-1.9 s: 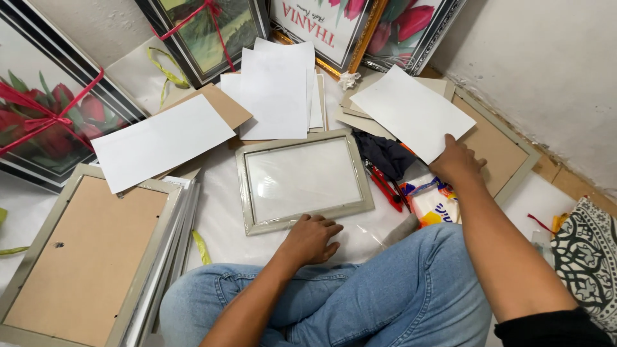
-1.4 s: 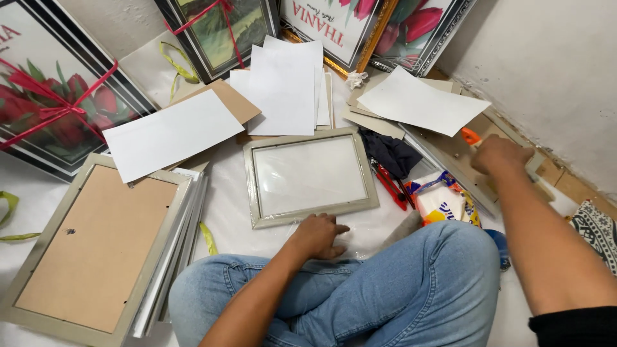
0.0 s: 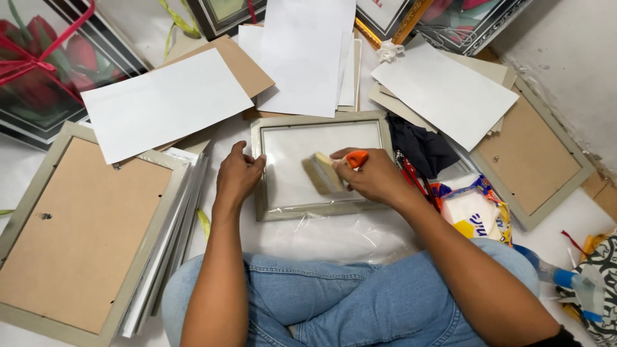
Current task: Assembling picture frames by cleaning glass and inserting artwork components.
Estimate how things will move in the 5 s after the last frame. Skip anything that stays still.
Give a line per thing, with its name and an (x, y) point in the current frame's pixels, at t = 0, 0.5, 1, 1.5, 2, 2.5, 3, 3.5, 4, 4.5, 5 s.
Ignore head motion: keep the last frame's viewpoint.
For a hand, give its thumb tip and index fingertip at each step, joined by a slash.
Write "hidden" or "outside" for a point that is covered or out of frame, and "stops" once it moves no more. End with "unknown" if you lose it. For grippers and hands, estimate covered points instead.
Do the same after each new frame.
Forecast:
paintbrush with orange-tipped handle: (333, 169) (370, 161) (336, 181) (364, 151) (327, 168) (311, 158) (363, 130) (388, 119) (298, 164) (368, 167) (349, 147)
right hand: (341, 169)/(335, 158) (379, 159)/(377, 156) (345, 185)/(336, 177) (367, 157)/(361, 152) (336, 173)/(329, 164) (315, 154)/(312, 153) (371, 123)/(379, 124) (392, 116)/(394, 123) (312, 167)/(303, 159) (380, 168)/(370, 159) (354, 147)/(350, 140)

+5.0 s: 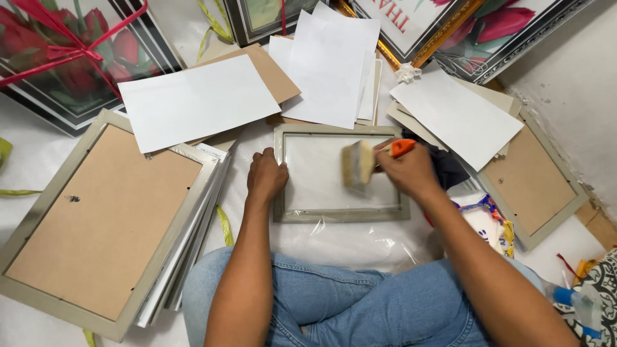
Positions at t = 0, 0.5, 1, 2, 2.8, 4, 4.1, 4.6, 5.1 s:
paintbrush with orange-tipped handle: (370, 159) (353, 145) (417, 156) (386, 169) (385, 141) (372, 178) (376, 177) (334, 151) (524, 143)
right hand: (376, 159)/(371, 152) (356, 147)/(353, 143) (410, 155)/(408, 153) (396, 169)/(393, 159) (382, 139)/(383, 139) (369, 178)/(364, 170) (374, 176)/(369, 170) (331, 155)/(325, 145) (485, 146)/(481, 133)

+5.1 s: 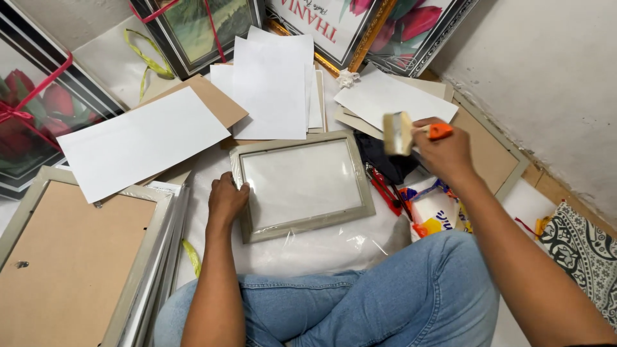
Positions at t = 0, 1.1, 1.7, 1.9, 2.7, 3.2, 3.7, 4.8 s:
paintbrush with orange-tipped handle: (410, 133) (457, 156) stops
dark cleaning cloth: (384, 159) (384, 159) (469, 129) (413, 165) (321, 184) (336, 212) (311, 201) (327, 200)
left hand: (246, 186)/(230, 177) (247, 183)/(229, 175) (247, 178)/(225, 167) (287, 178)/(264, 161) (290, 171)/(302, 176) (334, 220)/(339, 199) (255, 183)/(303, 167) (321, 201)/(326, 188)
right hand: (421, 137)/(415, 126) (415, 160)/(415, 155) (521, 103)/(519, 102) (455, 118)/(449, 113) (347, 164)/(340, 148) (337, 176)/(339, 153) (331, 183)/(331, 183) (356, 173)/(335, 158)

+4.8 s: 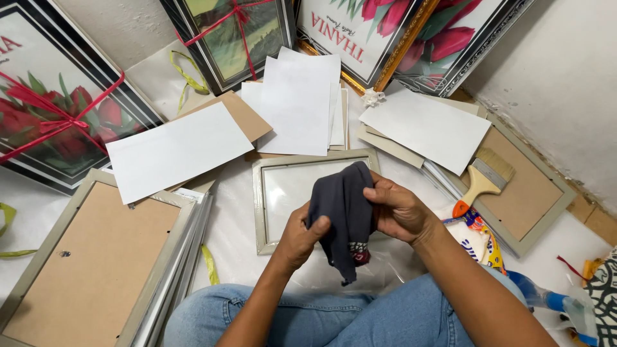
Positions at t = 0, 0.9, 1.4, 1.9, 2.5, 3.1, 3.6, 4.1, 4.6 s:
dark cleaning cloth: (342, 217) (325, 204) (333, 200) (329, 214) (336, 198) (348, 187) (279, 183) stops
left hand: (332, 218)/(339, 205) (306, 202)/(328, 190) (313, 193)/(313, 203) (306, 186)/(316, 199) (314, 199)/(314, 184) (258, 192)/(243, 183) (265, 200)/(251, 190) (258, 201)/(248, 187) (263, 198)/(249, 189)
right hand: (369, 192)/(349, 177) (339, 179)/(323, 195) (343, 179)/(339, 188) (329, 198)/(326, 196) (337, 193)/(333, 186) (343, 196)/(352, 183) (279, 197)/(276, 176) (269, 198)/(279, 178) (282, 194)/(279, 177)

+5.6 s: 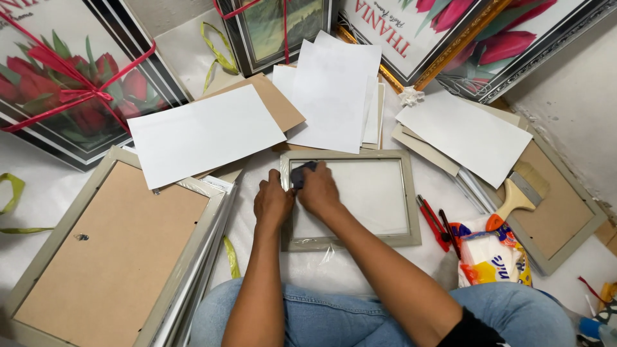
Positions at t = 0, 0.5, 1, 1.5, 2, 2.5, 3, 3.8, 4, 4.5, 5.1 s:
dark cleaning cloth: (302, 174) (388, 176) (316, 184) (381, 186) (313, 195) (312, 194) (314, 197) (311, 188) (331, 189) (356, 189) (383, 204)
right hand: (303, 190)/(305, 174) (391, 192)/(393, 173) (318, 198)/(321, 181) (386, 204)/(387, 183) (320, 212)/(311, 190) (326, 207)/(303, 192) (320, 206)/(303, 194) (317, 202)/(307, 179) (339, 206)/(330, 181) (358, 204)/(359, 183) (391, 219)/(384, 201)

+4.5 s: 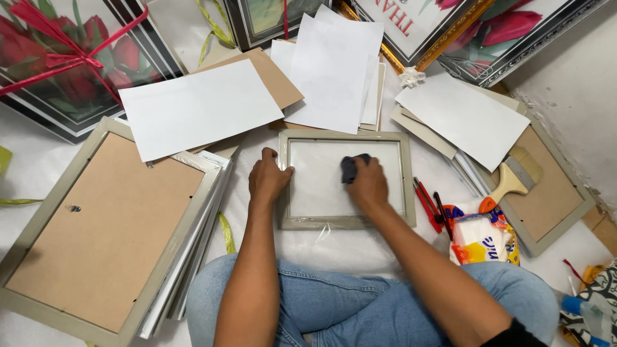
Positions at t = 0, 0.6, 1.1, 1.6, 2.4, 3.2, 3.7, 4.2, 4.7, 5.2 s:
dark cleaning cloth: (353, 168) (379, 183) (309, 191) (306, 199) (354, 197) (362, 188) (354, 192) stops
right hand: (354, 183)/(356, 161) (386, 198)/(380, 180) (322, 207)/(308, 187) (321, 205)/(307, 201) (372, 203)/(351, 198) (356, 201)/(356, 192) (353, 209)/(349, 196) stops

